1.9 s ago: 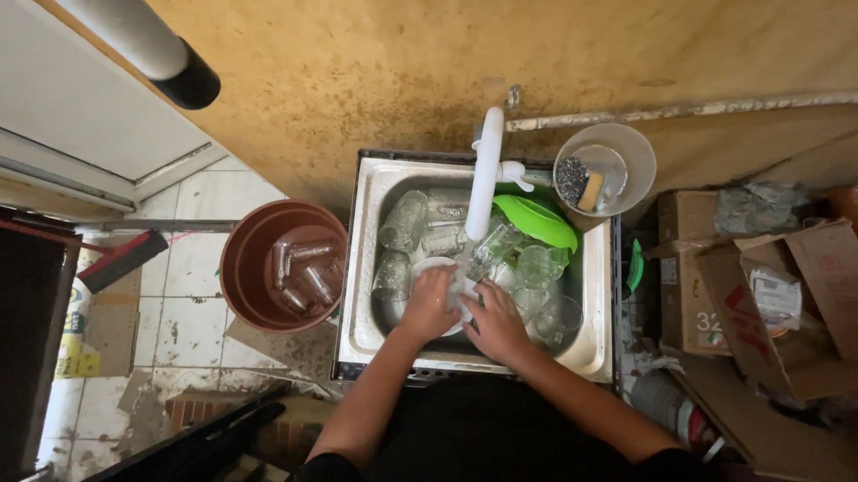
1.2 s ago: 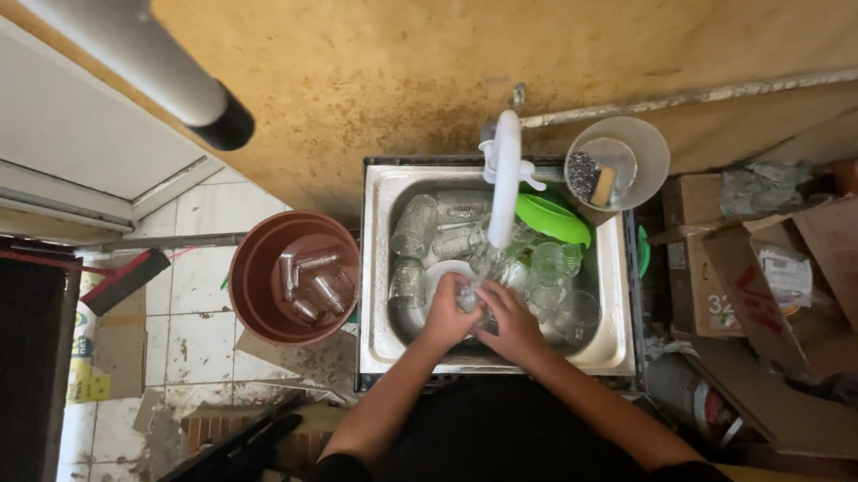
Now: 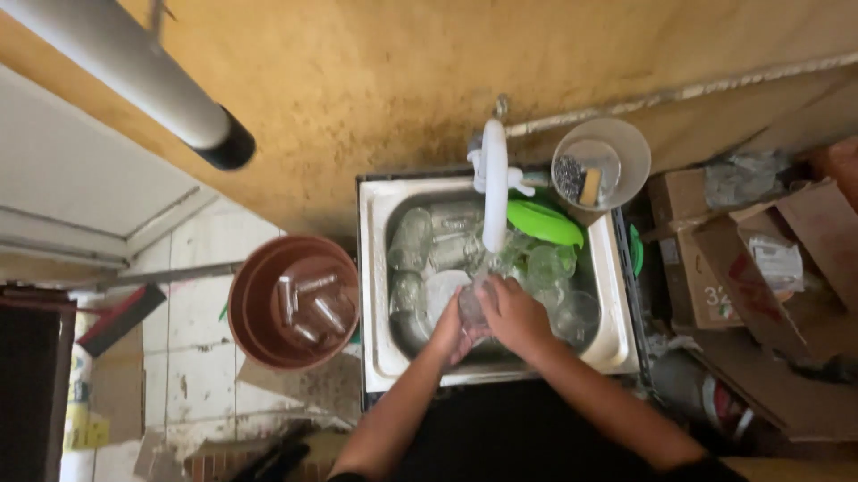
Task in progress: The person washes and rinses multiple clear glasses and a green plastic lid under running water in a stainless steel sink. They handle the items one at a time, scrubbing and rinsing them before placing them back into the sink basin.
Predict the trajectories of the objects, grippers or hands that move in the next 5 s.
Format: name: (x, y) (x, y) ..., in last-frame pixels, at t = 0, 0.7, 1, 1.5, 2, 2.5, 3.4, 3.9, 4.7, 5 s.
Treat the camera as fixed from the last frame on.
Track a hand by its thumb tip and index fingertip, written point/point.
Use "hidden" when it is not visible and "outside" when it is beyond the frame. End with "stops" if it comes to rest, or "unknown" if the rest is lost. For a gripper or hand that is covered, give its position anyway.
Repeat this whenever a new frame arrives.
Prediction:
left hand: (463, 285)/(483, 288) (451, 286)/(487, 288) (456, 291)/(456, 283) (482, 309)/(463, 275) (497, 327)/(474, 288) (500, 335)/(474, 290) (492, 328)/(465, 281) (496, 333)/(475, 288) (496, 334)/(480, 294) (492, 331)/(480, 294)
right hand: (478, 290)/(487, 278) (445, 332)/(470, 333) (454, 318)/(452, 316) (482, 313)/(476, 303) (486, 286)/(468, 303) (470, 314)/(482, 287) (490, 282)/(485, 284) (491, 297)/(466, 310) (491, 302)/(463, 314) (490, 308)/(468, 309)

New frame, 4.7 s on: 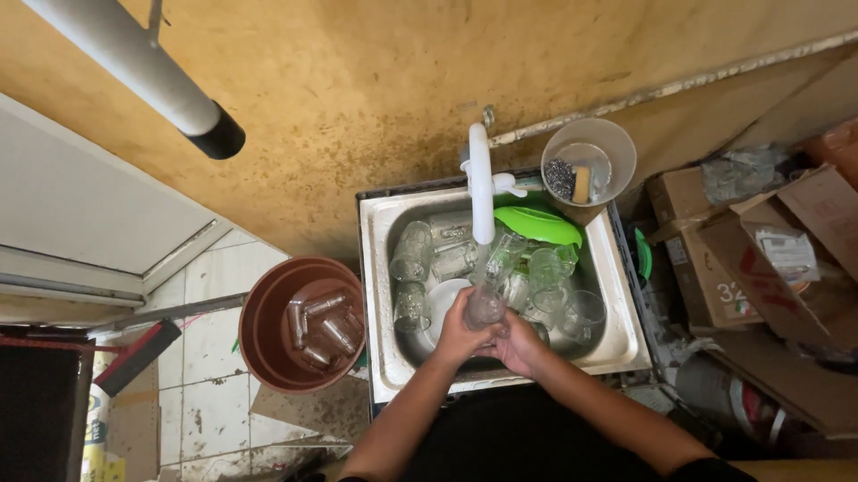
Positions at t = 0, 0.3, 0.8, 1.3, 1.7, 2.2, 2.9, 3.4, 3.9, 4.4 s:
left hand: (506, 330)/(488, 292) (502, 326)/(488, 291) (502, 323)/(489, 288) (504, 323)/(491, 289) (500, 324)/(482, 286) (483, 326)/(482, 286) (467, 310)/(475, 288) (468, 297)/(476, 297) (467, 296)/(485, 293) (505, 331)/(484, 285)
right hand: (500, 301)/(473, 315) (499, 306)/(478, 309) (503, 296)/(478, 311) (497, 297)/(473, 310) (494, 303)/(482, 317) (468, 325)/(483, 329) (480, 294)/(472, 305) (479, 306)/(469, 302) (486, 312)/(476, 297) (499, 299)/(473, 302)

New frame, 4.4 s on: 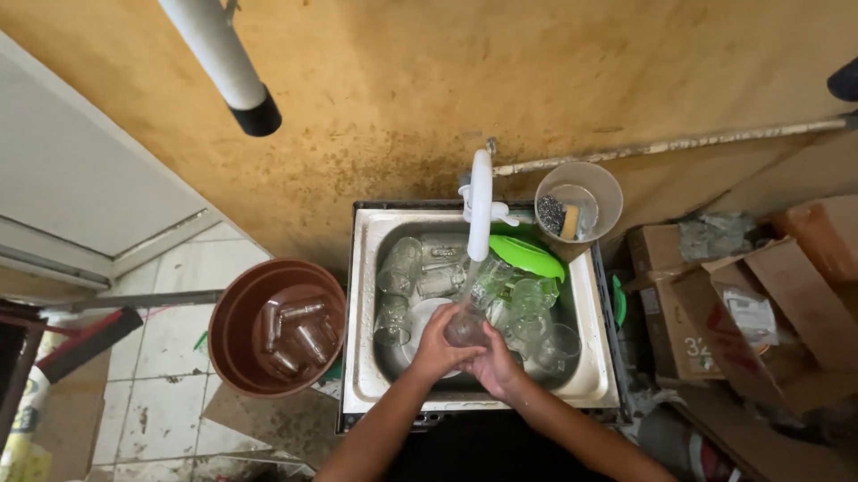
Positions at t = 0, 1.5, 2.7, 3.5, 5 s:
left hand: (487, 352)/(471, 305) (489, 354)/(465, 294) (482, 340)/(465, 301) (452, 314)/(460, 298) (476, 335)/(457, 299)

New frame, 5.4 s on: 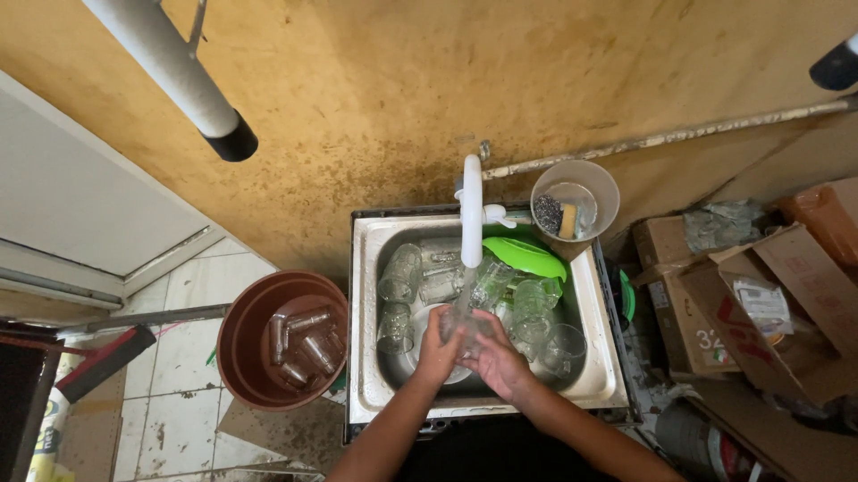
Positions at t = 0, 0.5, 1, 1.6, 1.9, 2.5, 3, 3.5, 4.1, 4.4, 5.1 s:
clear drinking glass: (464, 332) (467, 338) (469, 337) (473, 331) (471, 331) (471, 332) (473, 333) (482, 343) (474, 332) (476, 333) (481, 320)
left hand: (464, 325)/(457, 310) (470, 332)/(464, 312) (487, 354)/(474, 319) (453, 325)/(463, 309) (450, 319)/(469, 314) (445, 318)/(462, 321) (449, 326)/(466, 320) (454, 326)/(469, 325) (450, 322)/(467, 324) (451, 323)/(471, 325) (462, 324)/(470, 326)
right hand: (473, 333)/(472, 314) (478, 329)/(470, 323) (492, 319)/(465, 326) (488, 324)/(466, 323) (487, 323)/(463, 323) (487, 322)/(462, 323) (495, 319)/(468, 327) (498, 317)/(469, 330) (493, 314)/(468, 329) (492, 314)/(468, 327) (509, 307)/(489, 310)

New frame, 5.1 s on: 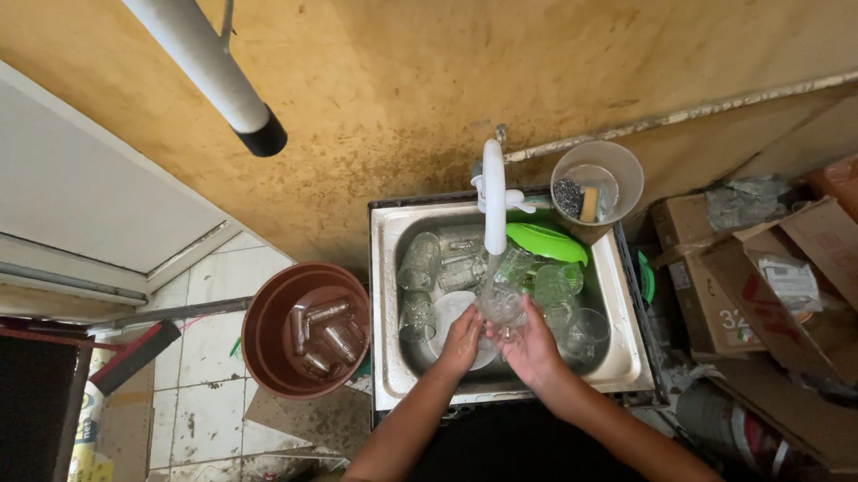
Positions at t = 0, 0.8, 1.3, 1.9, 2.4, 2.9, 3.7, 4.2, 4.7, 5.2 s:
clear drinking glass: (501, 307) (513, 308) (493, 323) (495, 325) (493, 323) (495, 321) (494, 320) (495, 319) (497, 318) (527, 300)
left hand: (483, 312)/(491, 313) (506, 330)/(495, 309) (512, 336)/(501, 309) (503, 338)/(498, 314) (504, 338)/(497, 320) (501, 338)/(496, 319) (497, 336)/(497, 307) (497, 340)/(496, 310) (493, 341)/(486, 303) (493, 328)/(491, 315)
right hand: (530, 292)/(510, 297) (516, 307)/(544, 283) (513, 299)/(497, 311) (517, 308)/(496, 320) (516, 306)/(487, 327) (518, 305)/(486, 330) (514, 307)/(482, 325) (515, 307)/(482, 324) (518, 305)/(484, 317) (551, 287)/(516, 288)

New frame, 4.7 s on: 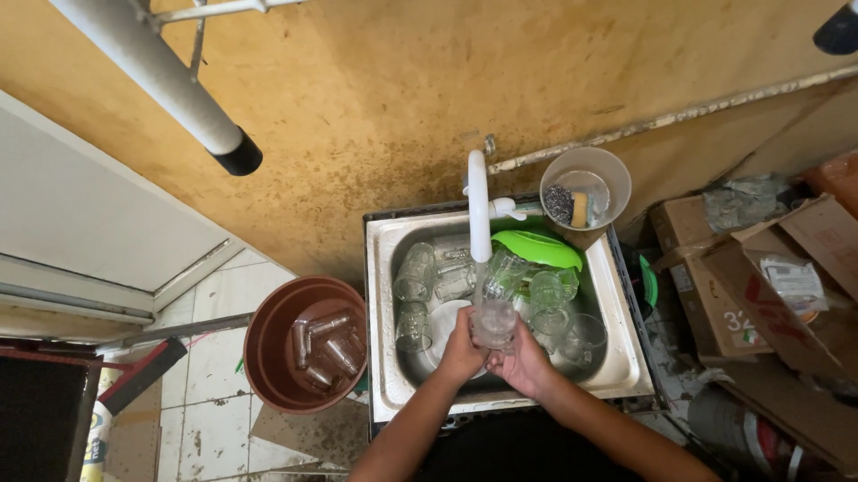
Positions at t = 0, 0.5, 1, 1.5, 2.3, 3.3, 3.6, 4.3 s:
clear drinking glass: (493, 325) (522, 306) (542, 284) (546, 291) (544, 289) (554, 258) (550, 266) (544, 296)
yellow sponge: (579, 209) (579, 209) (579, 209) (579, 209) (579, 209) hidden hidden (567, 274)
left hand: (490, 349)/(482, 311) (490, 336)/(488, 323) (485, 332)/(487, 333) (509, 342)/(507, 333) (567, 302)/(545, 257) (573, 270)/(546, 236) (570, 277)/(541, 243) (564, 317)/(535, 273)
right hand: (513, 311)/(480, 325) (545, 293)/(510, 295) (532, 290)/(563, 263) (532, 306)/(564, 270) (565, 263)/(546, 278) (570, 191)/(578, 191) (584, 195)/(579, 165) (587, 269)/(551, 267)

